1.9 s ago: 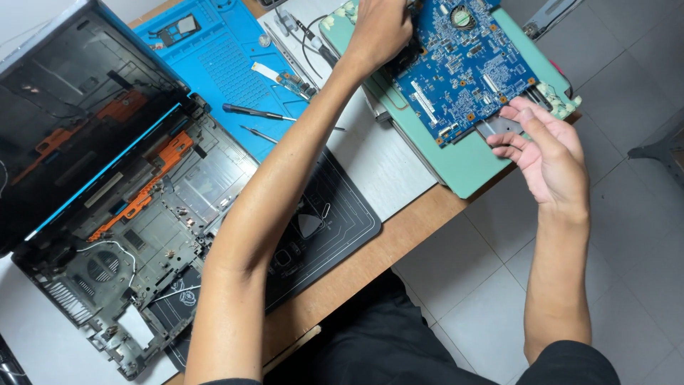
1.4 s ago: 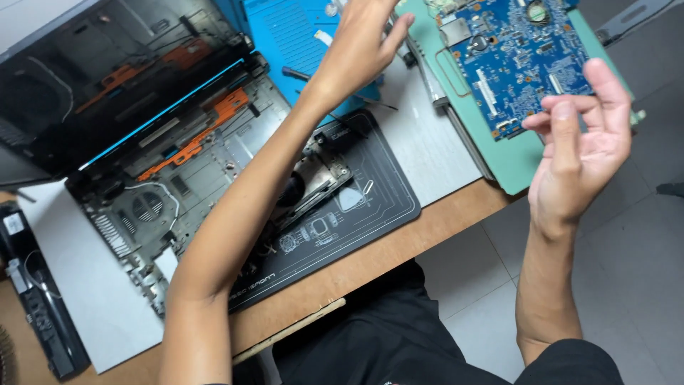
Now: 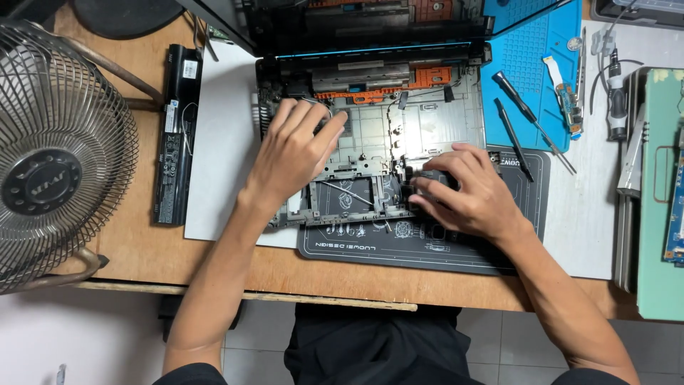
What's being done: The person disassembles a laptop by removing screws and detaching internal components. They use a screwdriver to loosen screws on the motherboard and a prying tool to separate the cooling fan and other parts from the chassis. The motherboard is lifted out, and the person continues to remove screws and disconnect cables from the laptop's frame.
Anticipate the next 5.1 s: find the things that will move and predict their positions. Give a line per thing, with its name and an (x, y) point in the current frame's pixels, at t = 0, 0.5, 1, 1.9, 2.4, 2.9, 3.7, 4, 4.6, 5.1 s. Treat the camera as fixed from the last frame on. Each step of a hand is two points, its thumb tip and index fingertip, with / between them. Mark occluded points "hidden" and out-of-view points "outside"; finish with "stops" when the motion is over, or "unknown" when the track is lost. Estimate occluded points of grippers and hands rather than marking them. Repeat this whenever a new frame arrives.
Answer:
thin black wire: (389, 126) (389, 126) (389, 126) (395, 133) (395, 133) (412, 129) (417, 123) (423, 121) (462, 107) (509, 95)
left hand: (336, 129)/(346, 118) (324, 119)/(331, 112) (337, 130)/(346, 118) (355, 147)/(363, 138) stops
right hand: (417, 191)/(421, 184) (395, 196)/(409, 187) (393, 190)/(405, 193) (422, 166)/(426, 178) (410, 171)/(412, 177) (445, 153)/(443, 162) (451, 150)/(447, 159) (463, 146)/(455, 157) (511, 144)/(496, 150) (580, 155)/(567, 161)

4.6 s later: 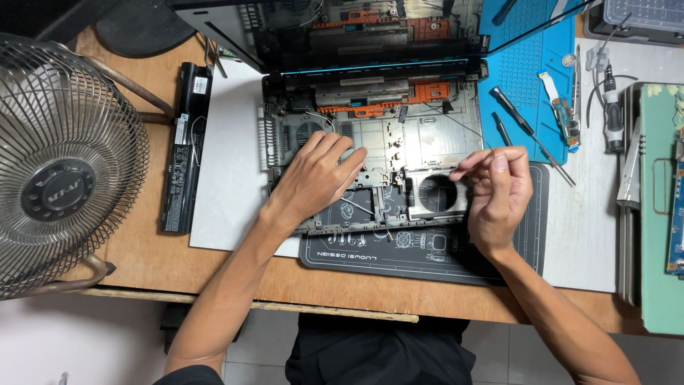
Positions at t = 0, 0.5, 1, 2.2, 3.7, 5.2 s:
metal tweezers: (576, 84) (576, 84) (576, 84) (576, 84) (576, 84) (580, 71)
thin black wire: (457, 121) (501, 109) (482, 116) (417, 125) (425, 118) (425, 118)
left hand: (357, 163)/(359, 156) (357, 163)/(361, 152) (356, 163)/(360, 152) (373, 141)/(367, 145) (418, 142)/(396, 138) (401, 129)/(390, 139)
right hand: (506, 156)/(492, 162) (572, 166)/(560, 173) (527, 177)/(516, 179) (459, 114)/(460, 109) (604, 93)/(601, 103) (571, 89)/(584, 90)

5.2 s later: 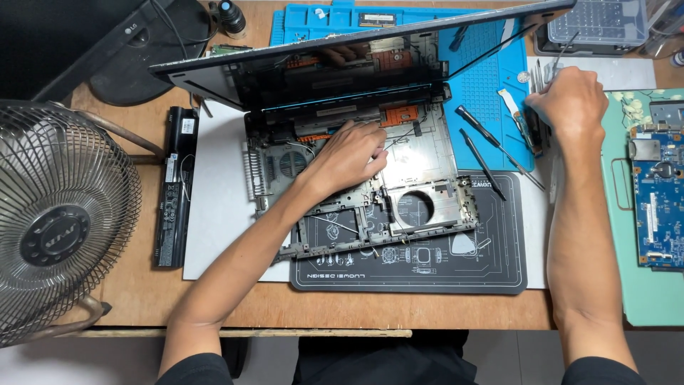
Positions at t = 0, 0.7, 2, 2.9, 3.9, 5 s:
metal tweezers: (540, 83) hidden (476, 94) (486, 88) (473, 96) (483, 83)
thin black wire: (398, 139) (398, 139) (406, 131) (419, 146) (419, 138) (432, 136)
left hand: (379, 149)/(370, 160) (380, 148)/(375, 157) (389, 130)/(383, 137) (395, 142)/(392, 141) (403, 165)/(409, 169) (399, 158)/(410, 153)
right hand: (533, 101)/(546, 100) (642, 3)/(631, 3) (452, 111)/(453, 103) (463, 107)/(462, 101) (449, 115)/(447, 108) (461, 94)/(466, 101)

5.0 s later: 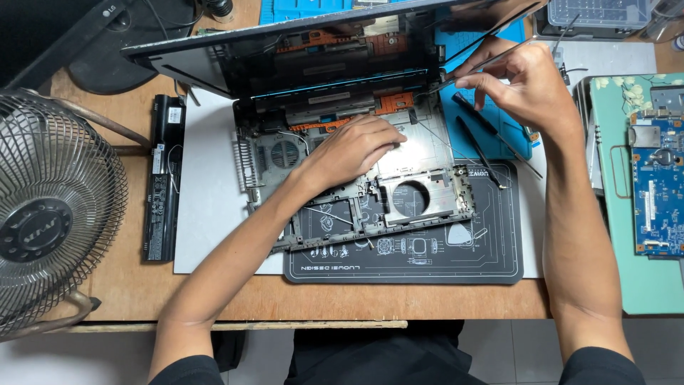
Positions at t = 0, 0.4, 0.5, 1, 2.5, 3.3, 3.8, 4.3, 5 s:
metal tweezers: (479, 67) (486, 67) (486, 68) (506, 61) (348, 190) (343, 188) (342, 187) (344, 187) (333, 192)
thin black wire: (425, 124) (429, 129) (429, 130) (407, 132) stops
left hand: (392, 147)/(403, 142) (390, 145)/(402, 141) (389, 144)/(401, 139) (373, 124)/(385, 114) (206, 94)/(222, 112) (205, 80)/(228, 81) (205, 72)/(229, 77) (204, 77)/(223, 93) (229, 92)/(219, 75)
right hand: (455, 79)/(460, 86) (459, 84)/(463, 87) (462, 84)/(463, 79) (479, 82)/(480, 75) (349, 211)/(333, 168) (347, 209)/(334, 170) (349, 210)/(334, 169) (350, 208)/(334, 169) (338, 210)/(338, 179)

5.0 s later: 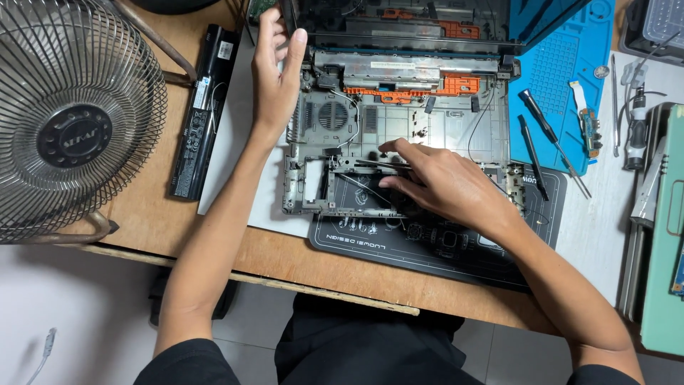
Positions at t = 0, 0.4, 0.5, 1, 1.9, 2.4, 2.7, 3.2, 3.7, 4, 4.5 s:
metal tweezers: (383, 165) (380, 149) (383, 146) (417, 115) (427, 106) (391, 132) (397, 136) (389, 139) (389, 141) (385, 139) (383, 142)
left hand: (300, 33)/(291, 13) (305, 41)/(285, 16) (306, 41)/(285, 18) (314, 50)/(278, 11) (359, 109)/(346, 103) (356, 145)/(350, 113) (352, 145)/(348, 114) (336, 147)/(350, 117) (325, 145)/(356, 110) stops
right hand: (384, 184)/(390, 152) (401, 162)/(387, 145) (407, 154)/(389, 138) (425, 135)/(427, 116) (428, 130)/(425, 120) (413, 146)/(405, 139) (419, 142)/(413, 139) (404, 149)/(398, 143) (397, 151)/(389, 138) (394, 149)/(387, 137) (392, 155)/(385, 143)

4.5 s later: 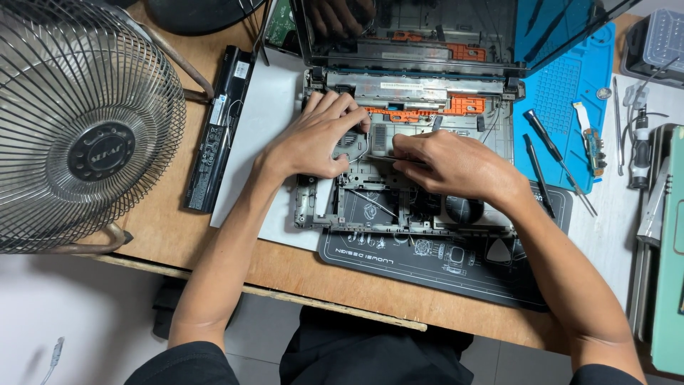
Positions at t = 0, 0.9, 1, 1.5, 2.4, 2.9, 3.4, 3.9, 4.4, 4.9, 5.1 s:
metal tweezers: (393, 158) (387, 158) (387, 158) (381, 169) (376, 155) (385, 165) (381, 174) (369, 147) (343, 155) (345, 166) (342, 161)
thin white wire: (368, 143) (367, 144) (367, 144) (366, 145) (343, 156) (345, 157) (346, 122) (344, 125) (344, 130) stops
left hand: (338, 160)/(369, 123) (337, 161)/(368, 126) (337, 161)/(369, 127) (337, 161)/(367, 128) (340, 159)/(363, 134) (352, 167)/(365, 134) (363, 125)/(361, 133) (362, 126)/(358, 127) (361, 134)/(358, 126) (358, 142)/(362, 127) (348, 150)/(363, 132)
right hand: (403, 171)/(395, 159) (401, 170)/(393, 159) (399, 170)/(392, 159) (391, 179)/(383, 169) (382, 161)/(390, 164) (395, 172)/(388, 163) (386, 182)/(386, 181) (368, 168)/(369, 166) (348, 171)/(343, 166) (356, 180)/(352, 175) (358, 177)/(353, 170)

